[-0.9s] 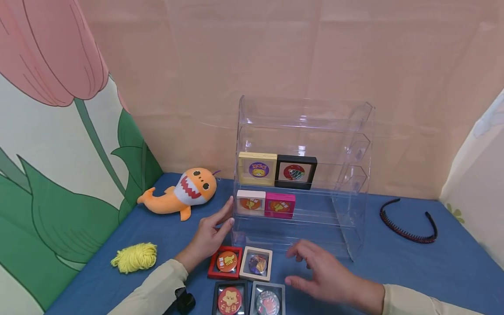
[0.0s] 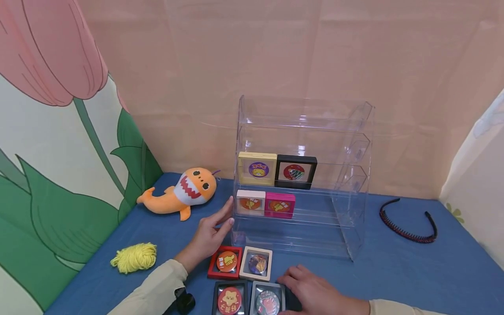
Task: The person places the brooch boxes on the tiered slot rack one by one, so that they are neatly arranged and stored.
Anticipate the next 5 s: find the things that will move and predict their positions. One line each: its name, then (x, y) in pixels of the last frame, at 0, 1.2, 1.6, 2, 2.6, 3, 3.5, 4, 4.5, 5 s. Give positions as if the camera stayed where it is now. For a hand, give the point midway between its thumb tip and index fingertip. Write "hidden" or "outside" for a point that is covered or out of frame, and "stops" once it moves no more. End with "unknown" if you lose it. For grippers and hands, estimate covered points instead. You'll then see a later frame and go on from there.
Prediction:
gray brooch box: (268, 301) (298, 306) (302, 305) (316, 247) (321, 212) (318, 202) (312, 202) (310, 206) stops
right hand: (273, 299) (303, 305) (309, 291) (325, 241) (332, 209) (329, 200) (321, 200) (318, 204) stops

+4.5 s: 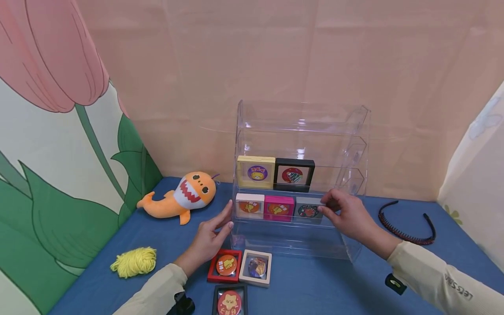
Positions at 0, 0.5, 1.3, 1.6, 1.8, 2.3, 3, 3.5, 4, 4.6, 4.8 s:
cream brooch box with blue badge: (255, 268) (255, 268) (255, 268) (255, 268) (255, 268) (256, 268) (273, 276) (306, 287) (312, 289) (317, 292) (324, 287)
right hand: (316, 208) (315, 208) (300, 226) (274, 268) (264, 268) (259, 267) (276, 276) (308, 286) (314, 288) (320, 279) (326, 275)

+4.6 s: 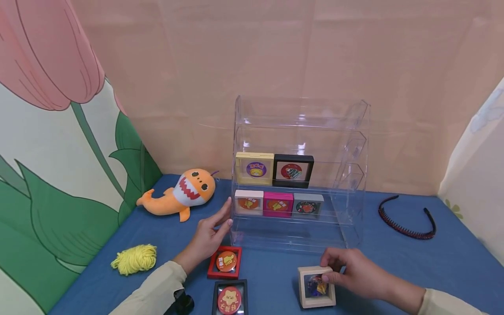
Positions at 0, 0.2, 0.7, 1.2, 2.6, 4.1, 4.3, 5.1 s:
cream brooch box with blue badge: (317, 287) (323, 283) (337, 256) (350, 229) (343, 195) (336, 209) stops
right hand: (319, 275) (325, 271) (341, 247) (359, 220) (349, 190) (343, 205) (343, 205) (346, 197)

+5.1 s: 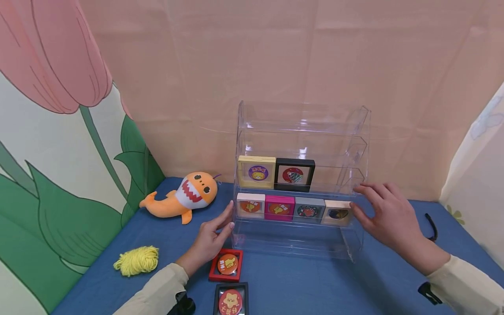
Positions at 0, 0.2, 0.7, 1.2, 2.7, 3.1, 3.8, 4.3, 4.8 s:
red brooch box: (226, 265) (226, 265) (226, 265) (226, 265) (249, 266) (265, 271) (283, 289) (281, 297) (283, 300)
right hand: (347, 201) (333, 208) (274, 257) (240, 264) (256, 270) (272, 274) (290, 293) stops

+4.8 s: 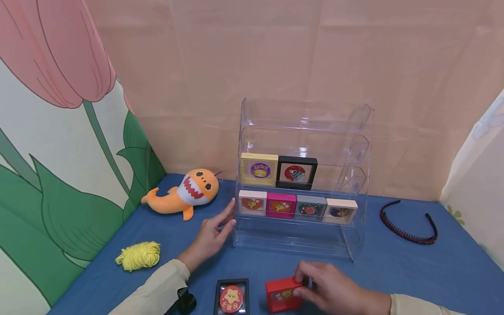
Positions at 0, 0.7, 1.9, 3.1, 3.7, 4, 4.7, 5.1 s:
red brooch box: (284, 296) (289, 247) (281, 233) (270, 236) (262, 234) (257, 234) (250, 234) (250, 234)
right hand: (292, 288) (299, 248) (289, 236) (278, 235) (269, 234) (265, 235) (258, 235) (258, 236)

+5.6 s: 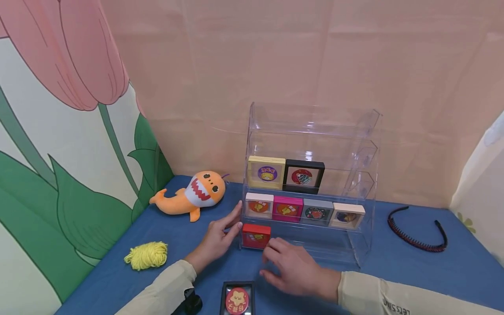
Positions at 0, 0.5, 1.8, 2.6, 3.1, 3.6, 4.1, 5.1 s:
black brooch box with star badge: (237, 300) (238, 300) (272, 296) (294, 300) (296, 304) (303, 274) (302, 245) (292, 237)
right hand: (259, 271) (247, 295) (277, 296) (301, 298) (303, 293) (310, 268) (313, 246) (300, 238)

